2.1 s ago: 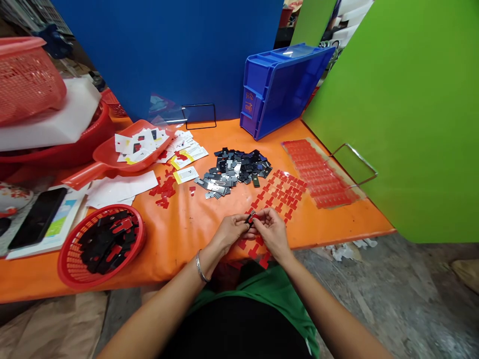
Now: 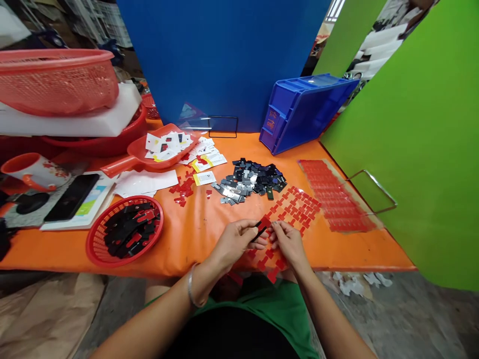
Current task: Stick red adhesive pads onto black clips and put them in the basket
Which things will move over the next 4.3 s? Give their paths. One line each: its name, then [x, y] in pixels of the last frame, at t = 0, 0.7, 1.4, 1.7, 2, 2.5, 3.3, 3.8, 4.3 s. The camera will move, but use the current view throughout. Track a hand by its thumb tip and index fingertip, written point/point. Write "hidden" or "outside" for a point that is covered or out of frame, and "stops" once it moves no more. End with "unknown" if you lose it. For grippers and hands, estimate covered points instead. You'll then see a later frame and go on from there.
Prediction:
black clip: hidden hidden [222, 213] [224, 219] [223, 218] [241, 212] [291, 200] [286, 202] [252, 228]
red adhesive pad: hidden hidden hidden hidden hidden hidden [299, 207] [307, 208] [260, 231]
left hand: [264, 227]/[264, 227] [166, 213]/[171, 209] [224, 214]/[226, 216] [221, 219]/[224, 220] [223, 219]/[224, 219] [245, 209]/[239, 210] [294, 202]/[292, 201] [291, 202]/[291, 203] [256, 235]/[256, 228]
right hand: [272, 221]/[270, 229] [236, 199]/[234, 199] [233, 221]/[230, 213] [236, 225]/[226, 214] [232, 224]/[224, 214] [301, 209]/[298, 209] [301, 210]/[298, 211] [308, 206]/[308, 209] [264, 226]/[269, 226]

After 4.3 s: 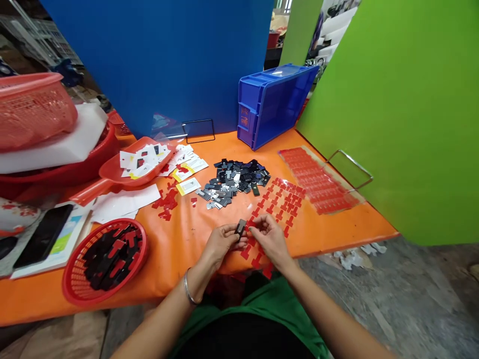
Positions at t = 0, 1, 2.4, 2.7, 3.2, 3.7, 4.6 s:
red adhesive pad: [248, 230] [243, 228] [242, 227] [241, 229] [238, 225] hidden hidden
left hand: [244, 235]/[245, 228] [242, 237]/[245, 229] [243, 233]/[244, 232] [243, 232]/[244, 232] [239, 229]/[241, 228] [105, 237]/[111, 225] [203, 236]/[209, 234]
right hand: [251, 225]/[256, 224] [241, 228]/[246, 227] [244, 224]/[248, 226] [240, 224]/[243, 227] [249, 218]/[246, 227] [228, 210]/[225, 212] [224, 202]/[223, 206]

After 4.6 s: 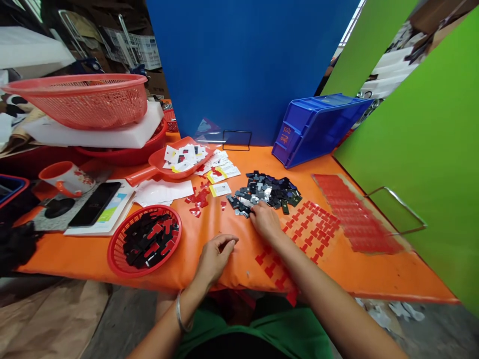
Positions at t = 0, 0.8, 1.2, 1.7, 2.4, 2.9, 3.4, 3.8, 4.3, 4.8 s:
black clip: hidden [243, 234] [239, 235] [232, 232] [321, 216] [329, 213] [330, 213] [300, 238] [292, 248] [290, 247]
red adhesive pad: hidden hidden hidden hidden hidden [332, 222] [348, 224] [311, 242] [292, 252] [289, 250]
left hand: [235, 241]/[240, 240] [245, 236]/[247, 236] [239, 234]/[240, 234] [241, 231]/[240, 230] [315, 218]/[317, 219] [323, 217]/[325, 215] [324, 216]/[326, 215] [298, 245]/[300, 239] [287, 258]/[292, 249] [287, 257]/[293, 249]
right hand: [254, 212]/[251, 215] [259, 242]/[252, 232] [249, 242]/[241, 230] [284, 230]/[279, 223] [332, 226]/[329, 226] [335, 226]/[329, 227] [349, 222]/[350, 224] [314, 242]/[319, 243] [293, 249]/[297, 249] [291, 249]/[295, 249]

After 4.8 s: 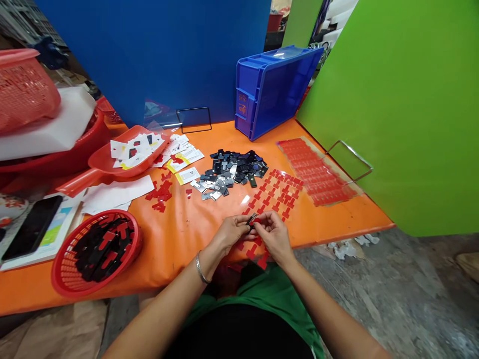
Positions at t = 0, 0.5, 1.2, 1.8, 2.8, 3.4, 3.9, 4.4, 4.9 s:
black clip: [251, 219] [251, 220] [252, 218] [253, 221] [251, 219] [181, 225] [116, 230] stops
black clip: hidden hidden hidden hidden hidden hidden hidden [200, 215] [211, 220]
left hand: [253, 229]/[258, 220] [254, 229]/[258, 220] [253, 223]/[257, 220] [254, 223]/[257, 219] [253, 221]/[256, 221] [103, 222]/[108, 213] [187, 222]/[194, 219] [202, 219]/[208, 220] [214, 221]/[213, 221]
right hand: [254, 221]/[259, 220] [254, 222]/[258, 220] [258, 222]/[256, 220] [258, 215]/[258, 218] [264, 205]/[257, 217] [239, 211]/[239, 215] [213, 187]/[211, 185] [207, 227]/[205, 231] [228, 231]/[227, 233]

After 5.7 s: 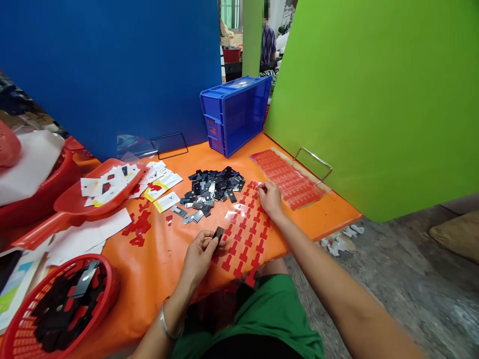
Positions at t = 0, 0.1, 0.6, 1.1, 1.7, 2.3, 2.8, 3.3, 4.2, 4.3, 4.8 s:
black clip: [218, 235] [217, 235] [218, 227] [246, 180] [249, 178] [229, 239] stops
red adhesive pad: hidden hidden hidden [255, 185] [264, 180] [236, 235] [232, 240] stops
left hand: [221, 237]/[217, 237] [221, 235]/[217, 236] [224, 224]/[219, 228] [251, 180]/[248, 182] [254, 179]/[251, 181] [231, 246]/[233, 239] [230, 248]/[233, 239] [231, 247]/[232, 239] [233, 242]/[233, 241] stops
right hand: [262, 188]/[258, 189] [261, 185]/[257, 185] [258, 184]/[257, 184] [257, 184]/[255, 184] [265, 180]/[265, 180] [234, 235]/[240, 233] [231, 240]/[236, 237] [232, 240]/[236, 237] [235, 235]/[235, 236] stops

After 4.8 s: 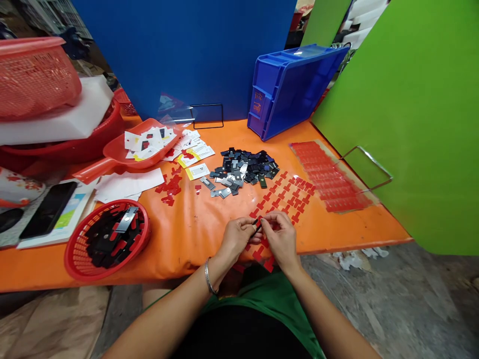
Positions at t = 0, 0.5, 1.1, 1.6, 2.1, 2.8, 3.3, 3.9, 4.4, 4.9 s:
black clip: [258, 223] [259, 223] [236, 212] hidden hidden hidden hidden hidden hidden hidden
black clip: hidden hidden hidden hidden [226, 190] [266, 190] [292, 172] [292, 170] [275, 196] [254, 223]
red adhesive pad: [260, 221] [260, 222] [238, 208] hidden hidden hidden hidden hidden hidden hidden
red adhesive pad: hidden hidden hidden hidden hidden hidden [299, 179] [306, 179] [300, 198] [260, 224]
left hand: [259, 225]/[260, 224] [259, 226]/[260, 224] [233, 213]/[236, 209] [111, 212]/[116, 202] [220, 202]/[220, 199] [274, 186]/[270, 193] [295, 172]/[297, 173] [295, 171]/[295, 172] [280, 201]/[279, 198] [254, 232]/[259, 223]
right hand: [263, 218]/[264, 221] [262, 215]/[263, 226] [264, 216]/[261, 223] [241, 192]/[238, 192] [228, 196]/[232, 198] [305, 179]/[300, 180] [303, 180]/[301, 178] [309, 178]/[307, 180] [299, 198]/[304, 200] [259, 223]/[263, 222]

